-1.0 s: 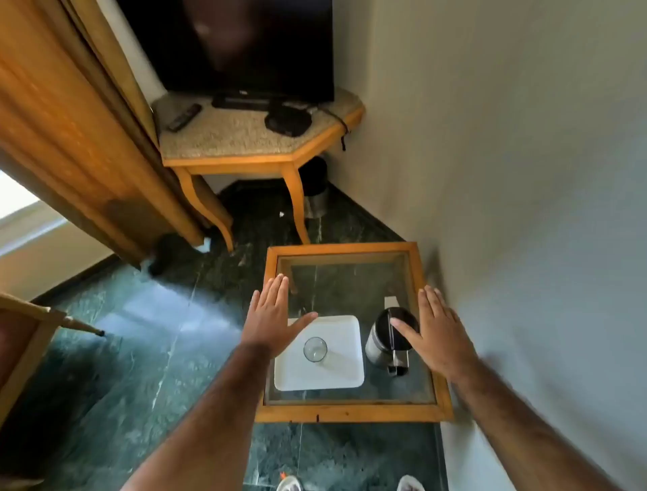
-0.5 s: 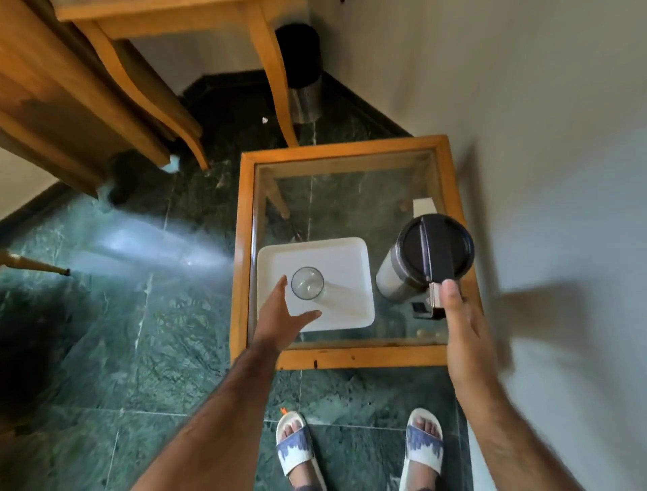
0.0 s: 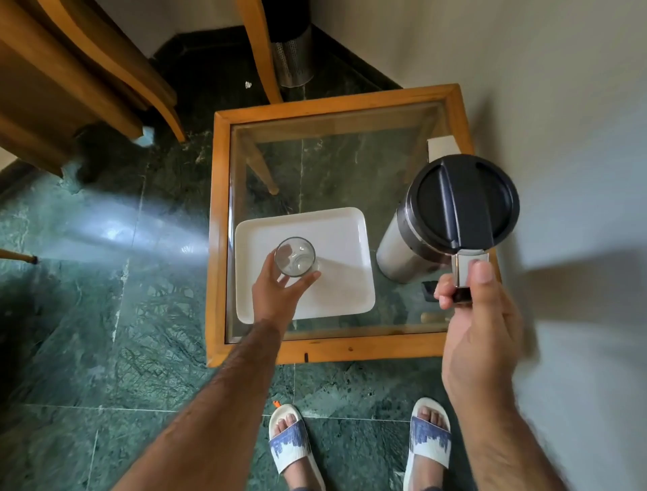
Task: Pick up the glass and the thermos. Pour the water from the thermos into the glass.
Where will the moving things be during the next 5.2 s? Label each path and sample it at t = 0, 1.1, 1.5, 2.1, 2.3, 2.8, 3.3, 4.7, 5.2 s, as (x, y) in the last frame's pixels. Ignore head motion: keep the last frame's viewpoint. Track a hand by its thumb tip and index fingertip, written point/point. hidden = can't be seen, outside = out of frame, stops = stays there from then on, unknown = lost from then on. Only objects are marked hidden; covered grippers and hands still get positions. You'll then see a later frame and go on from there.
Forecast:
left hand: (320, 274)/(293, 251) (197, 98)/(131, 16) unknown

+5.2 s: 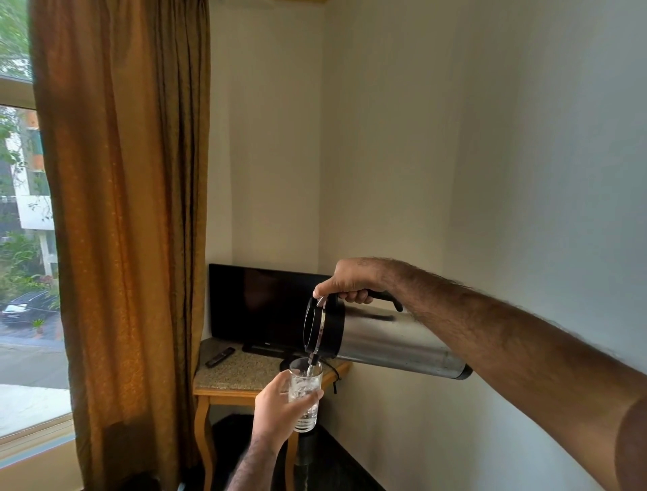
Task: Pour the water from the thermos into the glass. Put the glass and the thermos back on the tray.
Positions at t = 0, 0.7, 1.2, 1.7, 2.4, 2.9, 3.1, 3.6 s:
clear drinking glass: (305, 395) (306, 396) (307, 395) (307, 395) (297, 463) outside outside outside
steel thermos with black lid: (384, 339) (384, 346) (390, 365) (371, 384) (378, 448) outside outside outside
left hand: (320, 398)/(304, 380) (323, 400)/(305, 382) (323, 399)/(307, 379) (324, 400)/(305, 380) (314, 477)/(294, 455) outside outside outside
right hand: (315, 294)/(340, 295) (317, 294)/(343, 297) (330, 299)/(356, 306) (369, 291)/(378, 327) (395, 419)/(386, 430) outside outside outside

